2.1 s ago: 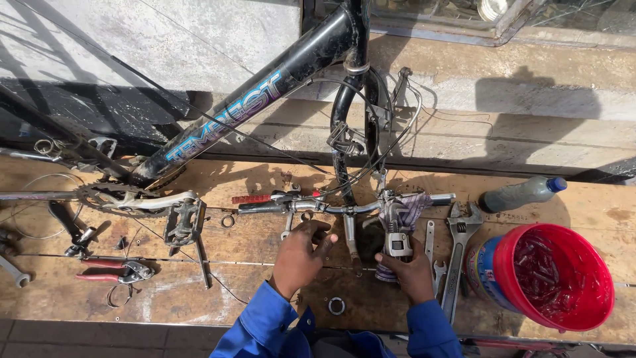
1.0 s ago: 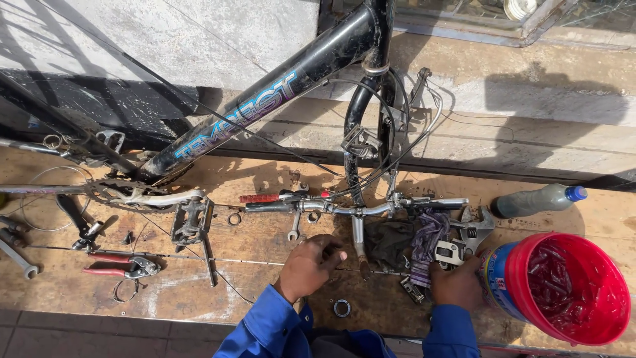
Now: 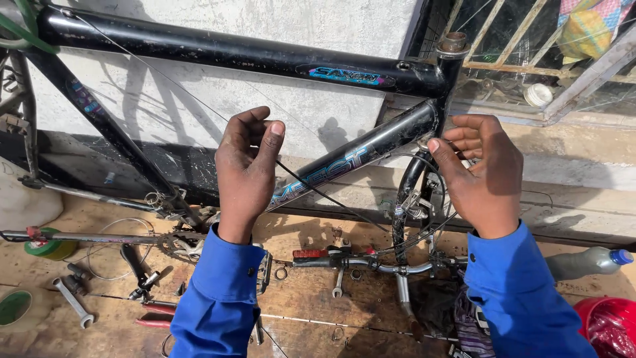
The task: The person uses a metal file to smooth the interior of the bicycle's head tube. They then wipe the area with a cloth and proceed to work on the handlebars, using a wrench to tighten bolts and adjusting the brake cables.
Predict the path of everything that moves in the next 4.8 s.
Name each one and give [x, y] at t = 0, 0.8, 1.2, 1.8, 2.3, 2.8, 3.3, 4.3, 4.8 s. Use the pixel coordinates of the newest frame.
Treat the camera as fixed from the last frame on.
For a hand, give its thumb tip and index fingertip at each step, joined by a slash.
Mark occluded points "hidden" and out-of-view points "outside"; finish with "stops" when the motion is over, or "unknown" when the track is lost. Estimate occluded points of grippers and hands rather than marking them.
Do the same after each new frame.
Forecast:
chrome bicycle handlebar with stem and levers: [400, 270] [400, 270] [403, 269] [405, 281] stops
left hand: [278, 128]/[269, 116] [343, 262]/[345, 248] [337, 263]/[337, 253] [338, 285]/[334, 272] [334, 280]/[331, 276] stops
right hand: [434, 147]/[457, 126] [395, 282]/[397, 284] [362, 270]/[362, 259] [353, 278]/[356, 275] [346, 279]/[344, 280] [346, 271]/[342, 274] [350, 268]/[341, 272] [346, 265]/[340, 266] [339, 279]/[333, 278]

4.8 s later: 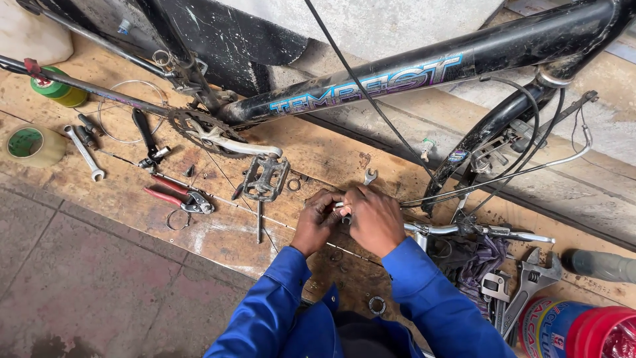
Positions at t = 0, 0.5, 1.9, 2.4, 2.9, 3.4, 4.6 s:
chrome bicycle handlebar with stem and levers: [421, 229] [421, 227] [410, 221] stops
purple striped cloth: [482, 264] [482, 264] [482, 264] [482, 264] [499, 267] [536, 271] [542, 271]
dark olive rag: [452, 254] [452, 254] [452, 254] [452, 254] [452, 254] [452, 254] [520, 266]
left hand: [346, 209]/[347, 204] [342, 208]/[344, 197] [386, 234]/[380, 219] [413, 280]/[415, 270] [417, 292]/[417, 281] [396, 274]/[396, 265] [394, 278]/[395, 270]
right hand: [355, 208]/[350, 205] [366, 240]/[368, 244] [459, 283]/[453, 281] [473, 305]/[471, 294] [492, 289]/[494, 281] [514, 290]/[531, 273] [507, 296]/[517, 283]

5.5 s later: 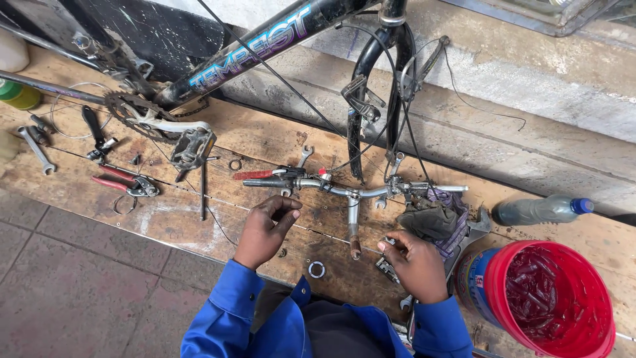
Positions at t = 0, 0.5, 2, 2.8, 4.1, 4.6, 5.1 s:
chrome bicycle handlebar with stem and levers: [354, 194] [354, 194] [354, 194] [342, 196] [325, 198] stops
long black brake cable: [273, 73] [273, 73] [254, 56] [259, 103] stops
left hand: [297, 214]/[299, 210] [273, 193]/[276, 189] [223, 25]/[243, 41] [402, 192]/[404, 176] [387, 190]/[380, 187] [383, 195]/[379, 187] [386, 196]/[379, 185]
right hand: [383, 246]/[387, 235] [377, 229]/[386, 221] [283, 108]/[274, 95] [410, 190]/[415, 176] [406, 189]/[407, 182] [398, 194]/[399, 183] [397, 194]/[399, 185]

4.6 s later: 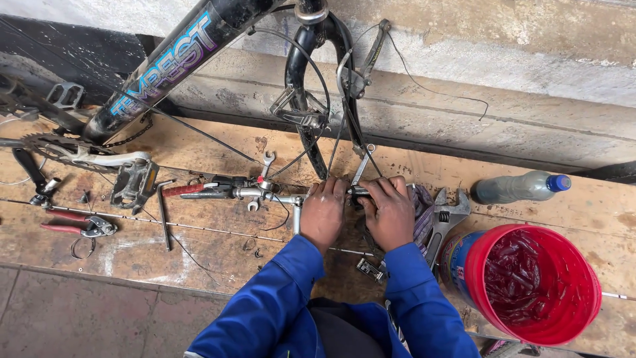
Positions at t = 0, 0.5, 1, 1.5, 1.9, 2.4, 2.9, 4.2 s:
right hand: [361, 198]/[361, 186] [360, 199]/[360, 189] [360, 198]/[360, 191] [354, 197]/[355, 186] [351, 196]/[353, 192] [352, 203]/[351, 200] [349, 196]/[349, 207] [353, 190]/[348, 193]

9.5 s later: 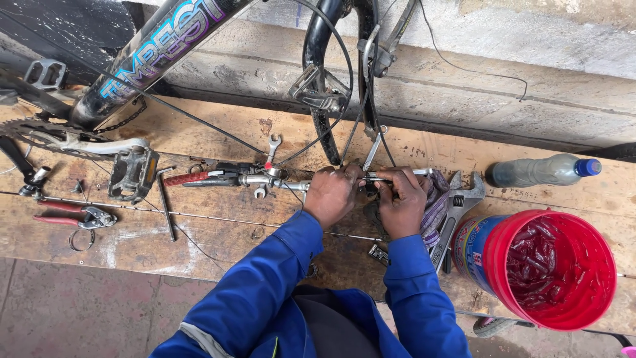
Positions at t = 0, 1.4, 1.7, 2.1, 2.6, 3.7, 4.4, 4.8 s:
short brake cable with metal noodle: [374, 105] [374, 105] [374, 105] [374, 105] [374, 105] [374, 105] [374, 105] [427, 101]
left hand: [358, 184]/[354, 184] [374, 190]/[370, 183] [381, 187]/[377, 178] [385, 178]/[386, 173] [385, 177]/[380, 173] [385, 177]/[379, 176] [387, 174]/[384, 172] [403, 172]/[405, 176]
right hand: [378, 176]/[376, 174] [410, 172]/[408, 174] [409, 170]/[410, 171] [407, 170]/[408, 171] [410, 177]/[411, 170] [397, 176]/[393, 170] stops

